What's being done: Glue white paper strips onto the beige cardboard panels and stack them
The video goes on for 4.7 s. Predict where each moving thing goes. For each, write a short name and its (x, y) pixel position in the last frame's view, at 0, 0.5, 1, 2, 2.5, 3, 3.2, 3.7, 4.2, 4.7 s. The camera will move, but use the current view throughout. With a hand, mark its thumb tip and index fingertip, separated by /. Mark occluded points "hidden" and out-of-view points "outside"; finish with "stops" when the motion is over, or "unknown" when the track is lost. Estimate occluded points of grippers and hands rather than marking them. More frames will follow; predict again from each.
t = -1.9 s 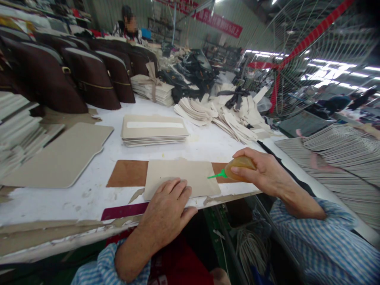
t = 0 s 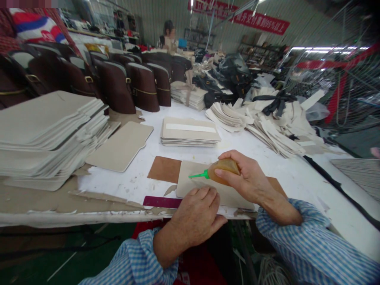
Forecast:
amber glue bottle with green nozzle: (221, 171) (224, 171) (230, 176) (369, 178) (353, 183) (338, 187) stops
beige cardboard panel: (213, 184) (213, 184) (213, 185) (205, 182) (208, 182) (208, 183) (207, 183) (208, 184) (209, 188) (209, 183)
white paper strip: hidden hidden hidden hidden hidden hidden hidden hidden (229, 112) (265, 116)
left hand: (227, 218)/(218, 200) (226, 218)/(218, 199) (228, 219)/(219, 199) (219, 211)/(216, 194) (220, 214)/(218, 196) (219, 214)/(217, 196) (219, 213)/(217, 196) (221, 213)/(216, 196) (209, 203)/(215, 197) (214, 209)/(217, 193)
right hand: (217, 170)/(219, 163) (217, 170)/(220, 163) (223, 173)/(225, 167) outside/(370, 179) unknown

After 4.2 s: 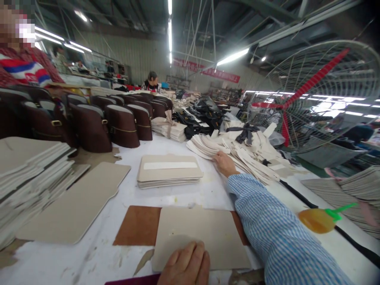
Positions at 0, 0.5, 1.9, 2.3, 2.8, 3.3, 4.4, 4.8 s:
white paper strip: (209, 145) (239, 154) (198, 232) stops
left hand: (200, 266)/(207, 254) (206, 281)/(207, 253) (166, 233)/(159, 233) (167, 232)/(160, 231) (165, 232)/(158, 230) stops
right hand: (213, 158)/(213, 159) (258, 159)/(257, 163) (234, 232)/(236, 228) (235, 233)/(236, 228) (235, 234)/(235, 228) (235, 234)/(236, 231) stops

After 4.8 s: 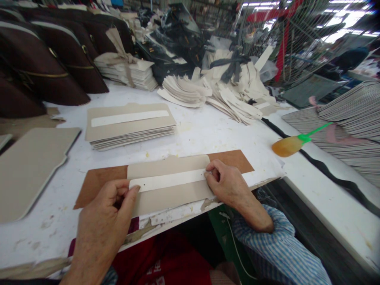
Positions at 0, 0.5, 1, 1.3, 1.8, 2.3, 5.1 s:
white paper strip: (169, 180) (177, 180) (177, 182) (177, 181) (177, 181) (176, 180) (172, 174)
left hand: (132, 188)/(130, 187) (139, 208)/(142, 212) (132, 189)/(134, 192) (132, 188)/(134, 192) (133, 187)/(137, 183) (146, 200)/(155, 191) (114, 191)/(113, 182)
right hand: (209, 174)/(208, 173) (208, 175)/(210, 176) (208, 175)/(210, 175) (207, 175)/(210, 176) (208, 176)/(210, 176) (209, 177)/(203, 175) (217, 155)/(213, 144)

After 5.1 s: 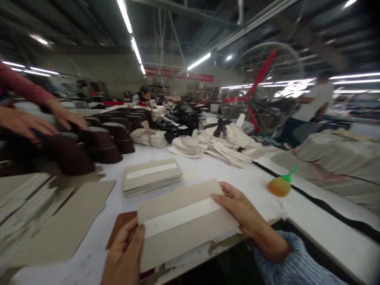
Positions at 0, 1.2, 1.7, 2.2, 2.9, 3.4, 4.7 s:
beige cardboard panel: (185, 222) (149, 176) (152, 176) stops
white paper strip: (182, 216) (148, 176) (152, 175) stops
beige cardboard panel: (68, 222) (68, 222) (67, 226) (69, 225) (60, 248) (56, 258) (50, 240)
left hand: (137, 233)/(134, 228) (130, 237)/(131, 222) (60, 266)/(62, 245) (64, 263)/(73, 245) outside/(45, 279) outside outside
right hand: (210, 196)/(210, 189) (160, 169)/(160, 161) (93, 222)/(85, 224) (96, 217)/(95, 219) (94, 240)/(91, 244) outside (62, 248)/(57, 252)

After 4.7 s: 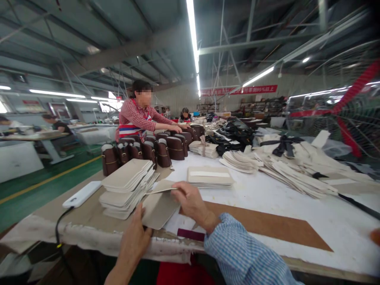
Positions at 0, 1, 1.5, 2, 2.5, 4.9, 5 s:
beige cardboard panel: (162, 190) (234, 245) (243, 229) (254, 240) (248, 223) hidden hidden
left hand: (148, 224)/(142, 203) (188, 212)/(185, 207) (208, 217)/(200, 211) (214, 224)/(209, 215) (213, 212)/(210, 202) unknown
right hand: (174, 192)/(171, 193) (257, 223)/(268, 225) (272, 219)/(279, 216) (287, 239)/(297, 248) (268, 216)/(273, 214) unknown

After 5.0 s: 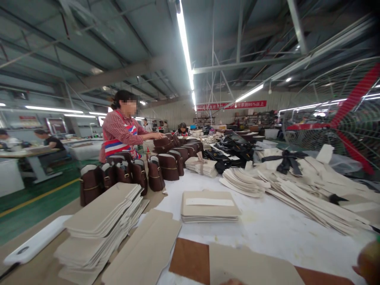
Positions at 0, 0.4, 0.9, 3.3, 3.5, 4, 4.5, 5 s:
amber glue bottle with green nozzle: hidden hidden (310, 265) hidden outside outside outside outside

